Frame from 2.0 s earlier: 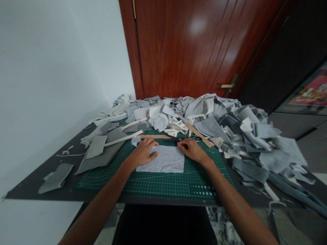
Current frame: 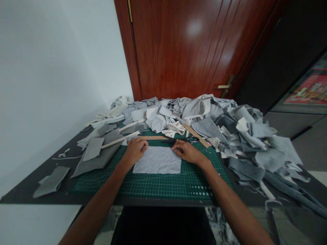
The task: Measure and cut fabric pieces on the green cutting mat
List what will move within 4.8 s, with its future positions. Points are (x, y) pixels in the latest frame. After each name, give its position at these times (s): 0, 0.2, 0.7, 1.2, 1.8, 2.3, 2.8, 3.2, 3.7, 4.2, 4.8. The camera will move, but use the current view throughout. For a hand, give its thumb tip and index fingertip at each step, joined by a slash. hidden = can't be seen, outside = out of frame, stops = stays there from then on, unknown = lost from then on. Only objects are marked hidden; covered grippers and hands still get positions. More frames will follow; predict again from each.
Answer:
light grey rectangular fabric piece: (158, 160) (158, 161) (158, 161) (158, 161) (158, 161) (158, 161) (158, 161) (159, 160) (160, 186) (160, 183) (157, 168)
tan wooden ruler: (197, 135) (197, 135) (194, 133) (201, 121) (160, 158) (171, 176) (161, 185) (156, 185) (156, 185) (205, 185) (199, 167)
left hand: (145, 147)/(147, 148) (145, 147)/(147, 148) (145, 147)/(147, 148) (140, 140)/(143, 140) (132, 143)/(135, 148) (145, 169)/(148, 176) (140, 174)/(144, 172) (140, 167)/(140, 171) (138, 202)/(139, 201) (141, 187)/(146, 182) (142, 170)/(145, 163)
right hand: (176, 151)/(172, 152) (177, 147)/(174, 148) (200, 138)/(200, 138) (214, 137)/(214, 135) (188, 162)/(183, 157) (196, 179)/(190, 175) (193, 187)/(185, 177) (176, 173)/(175, 173) (184, 204)/(181, 201) (176, 190)/(173, 187) (173, 172)/(170, 163)

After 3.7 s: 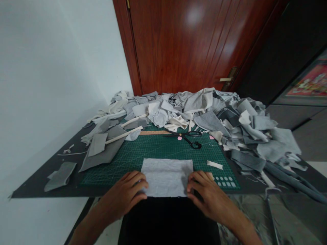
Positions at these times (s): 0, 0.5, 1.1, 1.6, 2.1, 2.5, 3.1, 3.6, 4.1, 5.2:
light grey rectangular fabric piece: (167, 177) (166, 175) (163, 160) stops
tan wooden ruler: (210, 176) (209, 175) (202, 159) (133, 161) stops
orange-brown wooden ruler: (155, 133) (155, 133) (155, 133) (155, 133) (155, 133) (155, 133) (149, 132) (136, 116) (163, 155) (167, 163)
left hand: (146, 192)/(147, 192) (148, 179)/(152, 174) (147, 163)/(150, 157) (144, 165)/(146, 152) (143, 165)/(144, 149) (139, 162)/(140, 147) (128, 157)/(126, 145) (125, 158)/(123, 145) (138, 170)/(145, 165) (146, 170)/(155, 162)
right hand: (190, 193)/(187, 190) (181, 181)/(178, 178) (177, 164)/(174, 156) (179, 168)/(174, 155) (180, 165)/(175, 152) (168, 141)/(164, 137) (151, 133)/(151, 130) (151, 117)/(149, 115) (181, 155)/(172, 148) (185, 167)/(179, 159)

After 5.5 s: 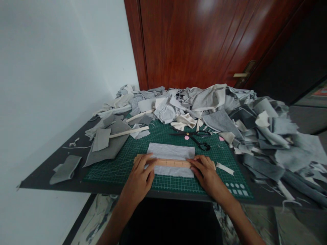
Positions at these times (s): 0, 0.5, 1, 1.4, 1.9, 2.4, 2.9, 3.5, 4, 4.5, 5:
orange-brown wooden ruler: (173, 163) (173, 163) (173, 164) (172, 163) (168, 162) (167, 161) (165, 162) (166, 162) (166, 162) (169, 161) (169, 161)
left hand: (151, 169)/(159, 161) (158, 174)/(164, 162) (161, 176)/(167, 162) (156, 171)/(162, 158) (146, 164)/(152, 162) (139, 163)/(145, 161) (136, 163)/(146, 162) (136, 163)/(147, 161) (140, 163)/(148, 160) stops
right hand: (192, 167)/(185, 159) (192, 168)/(185, 161) (189, 145)/(186, 145) (185, 141)/(184, 139) (184, 168)/(181, 164) (184, 168)/(180, 164) (184, 165)/(182, 164) (186, 141)/(186, 139) (188, 145)/(186, 143) (198, 167)/(195, 160) (199, 167)/(195, 160)

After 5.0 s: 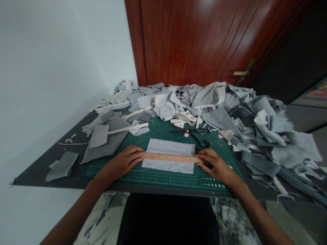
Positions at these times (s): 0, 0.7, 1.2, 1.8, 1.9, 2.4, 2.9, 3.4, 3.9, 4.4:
pink tailor's chalk: (186, 135) (186, 135) (186, 135) (186, 135) (186, 135) (186, 135) (185, 137) (169, 138) (147, 149) (147, 152)
left hand: (141, 159)/(146, 156) (141, 161)/(146, 158) (141, 160)/(145, 158) (141, 160)/(146, 154) (141, 160)/(146, 154) (173, 174)/(176, 160) (174, 173)/(175, 159) (175, 173)/(176, 160) stops
right hand: (198, 163)/(194, 157) (199, 166)/(195, 160) (200, 166)/(195, 158) (200, 140)/(197, 138) (197, 139)/(195, 136) (186, 134)/(186, 134) (185, 137)/(186, 137) (168, 137)/(167, 139) (147, 150)/(147, 152) (147, 153)/(147, 154)

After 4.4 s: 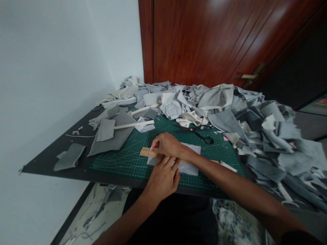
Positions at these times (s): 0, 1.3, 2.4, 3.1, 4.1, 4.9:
pink tailor's chalk: (152, 148) (156, 149) (161, 150) (174, 147) (186, 154) (204, 157)
right hand: (153, 149)/(152, 150) (157, 150)/(156, 153) (162, 151)/(162, 153) (174, 147)/(173, 150) (186, 155)/(186, 158) (203, 160)/(206, 162)

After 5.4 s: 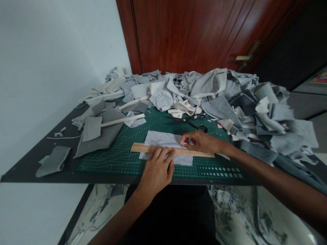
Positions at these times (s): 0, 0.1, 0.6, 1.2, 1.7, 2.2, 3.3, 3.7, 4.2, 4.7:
pink tailor's chalk: (184, 144) (184, 144) (180, 145) (182, 146) (180, 147) (193, 147) (194, 146) (173, 147) (171, 147) (178, 147)
right hand: (184, 146)/(183, 147) (183, 146)/(182, 147) (180, 145)/(179, 147) (183, 146)/(182, 148) (181, 150)/(181, 151) (195, 149)/(195, 150) (197, 147)/(196, 150) (175, 148)/(174, 150) (173, 148)/(172, 150) (179, 149)/(180, 151)

